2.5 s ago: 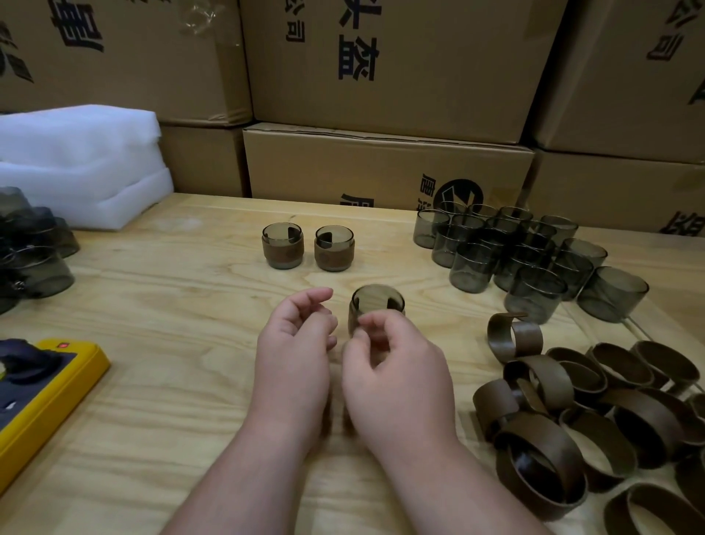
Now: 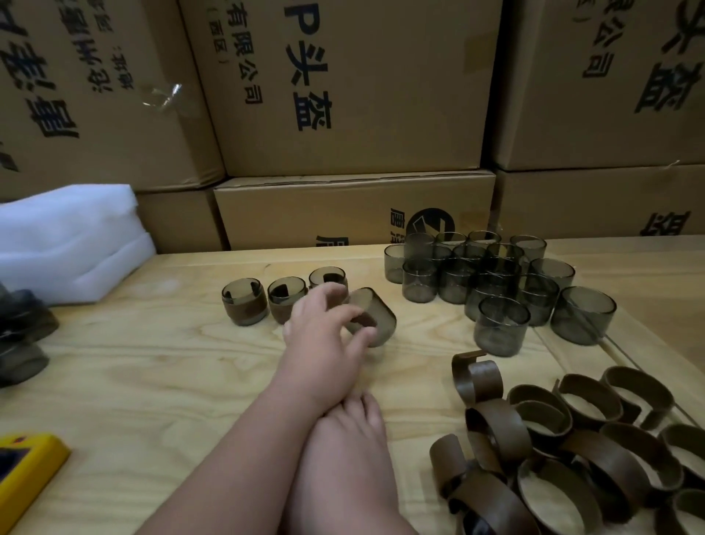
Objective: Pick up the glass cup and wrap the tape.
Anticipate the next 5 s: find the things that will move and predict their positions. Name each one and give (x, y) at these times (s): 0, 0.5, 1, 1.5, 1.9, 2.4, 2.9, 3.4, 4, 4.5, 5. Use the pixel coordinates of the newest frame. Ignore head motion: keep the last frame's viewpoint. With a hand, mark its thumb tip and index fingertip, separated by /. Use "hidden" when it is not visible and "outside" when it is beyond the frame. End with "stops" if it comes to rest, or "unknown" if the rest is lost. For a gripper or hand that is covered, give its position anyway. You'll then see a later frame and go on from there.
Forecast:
smoky glass cup: hidden (238, 362) (270, 380) (273, 402) (269, 413) (265, 404) (263, 404) (261, 408) (250, 410) (260, 407) (259, 419)

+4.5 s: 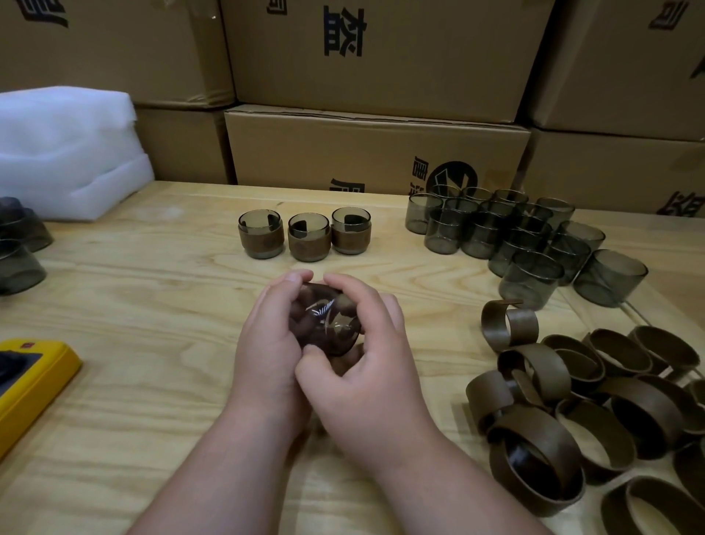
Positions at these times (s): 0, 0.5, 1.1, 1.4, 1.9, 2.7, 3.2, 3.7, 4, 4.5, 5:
smoky glass cup: (325, 319) (329, 328) (311, 317) (303, 312) (312, 309) (327, 295) (354, 325) (331, 304) (329, 300) (336, 298) (361, 293)
left hand: (305, 274)/(317, 277) (303, 279)/(327, 280) (279, 277)/(309, 278) (273, 283)/(319, 294) (271, 274)/(331, 287) (294, 272)/(340, 278) (341, 282)/(359, 277) (308, 268)/(347, 273) (298, 265)/(349, 282) (287, 276)/(342, 282) (320, 278)/(345, 272)
right hand: (306, 354)/(312, 281) (317, 313)/(336, 312) (344, 309)/(314, 296) (297, 345)/(308, 297) (288, 354)/(313, 283) (320, 328)/(338, 262) (346, 294)/(372, 299) (345, 301)/(346, 273) (317, 316)/(326, 311) (304, 329)/(350, 258) (330, 313)/(385, 251)

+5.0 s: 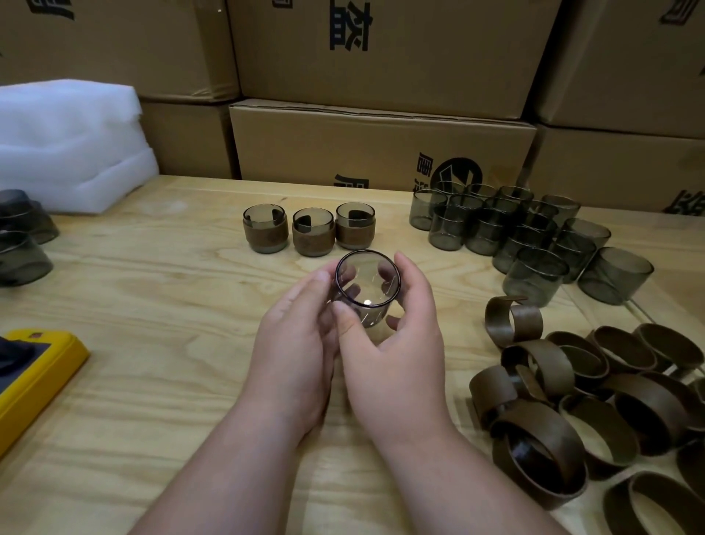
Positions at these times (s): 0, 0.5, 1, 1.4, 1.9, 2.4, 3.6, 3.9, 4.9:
smoky glass cup: (366, 287) (333, 309) (340, 312) (341, 312) (383, 310) (366, 317) (350, 277) (351, 305) (361, 334)
brown tape band: (512, 321) (512, 321) (512, 321) (512, 321) (512, 321) (512, 321) (502, 320) (514, 305) (356, 271)
left hand: (325, 271)/(349, 266) (341, 275)/(357, 279) (330, 273)/(351, 274) (335, 277)/(353, 277) (344, 298)/(370, 274) (341, 283)/(373, 275) (332, 261)/(326, 266) (362, 279)/(353, 263) (365, 291)/(353, 255)
right hand: (334, 307)/(390, 246) (361, 298)/(392, 238) (408, 295)/(485, 252) (406, 303)/(466, 272) (401, 299)/(383, 278) (358, 314)/(400, 252) (481, 295)/(524, 271) (498, 310)/(505, 270) (365, 309)/(376, 245)

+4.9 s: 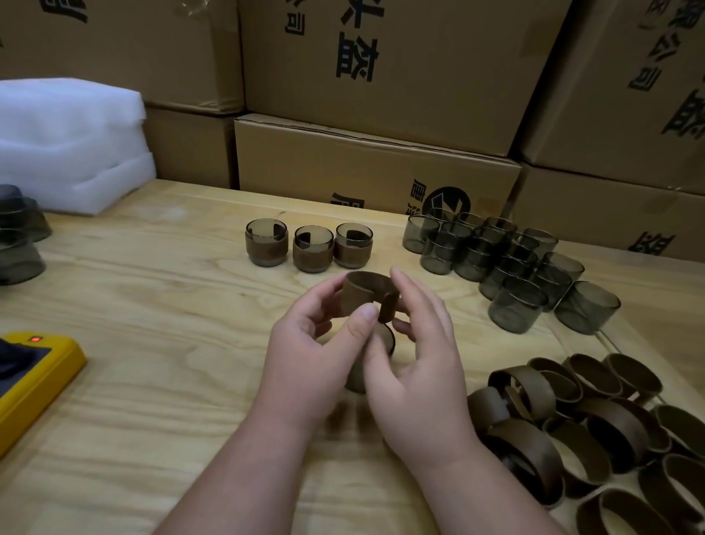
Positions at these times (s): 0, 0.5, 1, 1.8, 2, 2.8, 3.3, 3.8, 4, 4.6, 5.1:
smoky glass cup: (368, 355) (368, 355) (368, 355) (364, 345) (364, 344) (368, 341) (372, 336) (328, 347) (327, 347) (317, 351) (314, 348)
brown tape band: (367, 296) (366, 296) (368, 303) (367, 317) (367, 316) (372, 320) (379, 316) (340, 325) (337, 326) (327, 333) (322, 333)
left hand: (372, 314)/(360, 278) (369, 312)/(352, 283) (366, 305)/(358, 291) (349, 336)/(370, 294) (346, 336)/(376, 297) (349, 322)/(368, 294) (341, 302)/(364, 287) (280, 280)/(331, 300) (269, 284)/(324, 300) (254, 287)/(315, 315) (250, 287)/(309, 316)
right hand: (369, 329)/(384, 271) (365, 326)/(387, 275) (366, 333)/(388, 284) (372, 346)/(381, 301) (370, 345)/(379, 302) (376, 336)/(384, 317) (360, 334)/(376, 296) (330, 343)/(335, 312) (327, 343)/(329, 312) (318, 349)/(329, 333) (312, 350)/(335, 330)

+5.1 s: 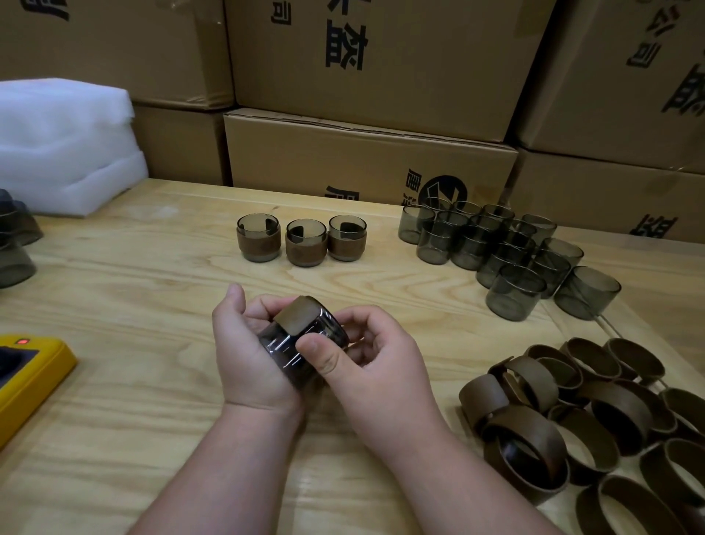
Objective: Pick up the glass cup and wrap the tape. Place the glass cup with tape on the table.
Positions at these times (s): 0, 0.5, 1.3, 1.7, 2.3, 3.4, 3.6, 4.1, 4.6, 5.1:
smoky glass cup: (303, 342) (303, 332) (296, 334) (343, 295) (353, 324) (323, 308) (294, 284) (274, 261) stops
brown tape band: (308, 325) (305, 320) (292, 327) (330, 295) (353, 321) (324, 318) (297, 293) (274, 268) stops
smoky glass cup: (514, 292) (514, 292) (514, 292) (514, 292) (514, 292) (514, 292) (514, 292) (514, 292) (501, 290) (492, 289)
left hand: (238, 282)/(298, 310) (245, 275)/(292, 297) (245, 287)/(276, 306) (309, 273)/(333, 283) (324, 307)/(345, 309) (293, 293)/(309, 295) (280, 294)/(296, 293) (282, 296)/(292, 286) (278, 289)/(294, 281) (263, 287)/(280, 274)
right hand: (298, 343)/(325, 323) (305, 328)/(336, 340) (298, 334)/(320, 357) (326, 337)/(356, 282) (309, 345)/(355, 282) (336, 337)/(371, 279) (337, 335)/(360, 281) (340, 335)/(348, 303) (448, 210)/(451, 200) (484, 300)/(495, 303)

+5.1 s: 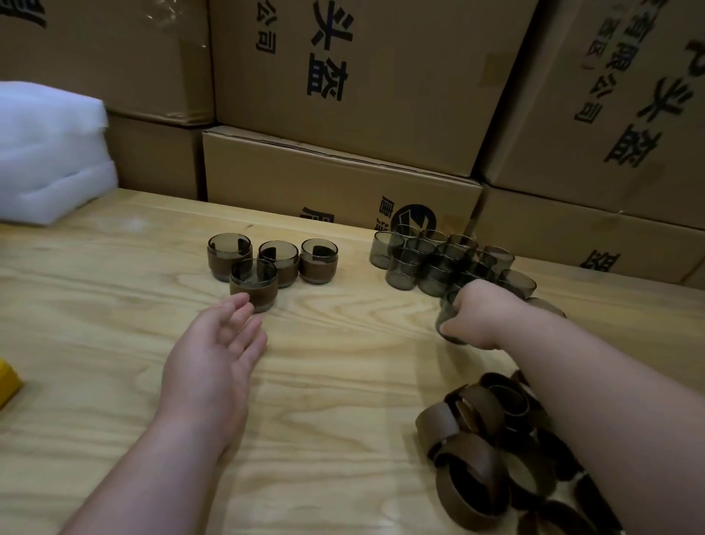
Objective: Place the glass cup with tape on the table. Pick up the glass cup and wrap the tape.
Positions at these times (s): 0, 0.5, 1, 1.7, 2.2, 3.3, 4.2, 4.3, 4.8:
smoky glass cup: (454, 317) (302, 312) (269, 303) (323, 350) (314, 358) (302, 353) (304, 366) stops
left hand: (230, 310)/(249, 297) (203, 309)/(215, 299) (211, 310)/(224, 291) (307, 335)/(316, 316) (317, 330)/(314, 317) (275, 317)/(295, 317) (288, 329)/(315, 328) (294, 326)/(313, 336) (294, 334)/(313, 333)
right hand: (445, 328)/(455, 331) (310, 319)/(308, 322) (273, 303)/(276, 323) (327, 351)/(359, 338) (349, 332)/(310, 335) (289, 356)/(317, 335) (289, 351)/(317, 348) (326, 331)/(326, 360) (288, 351)/(315, 350)

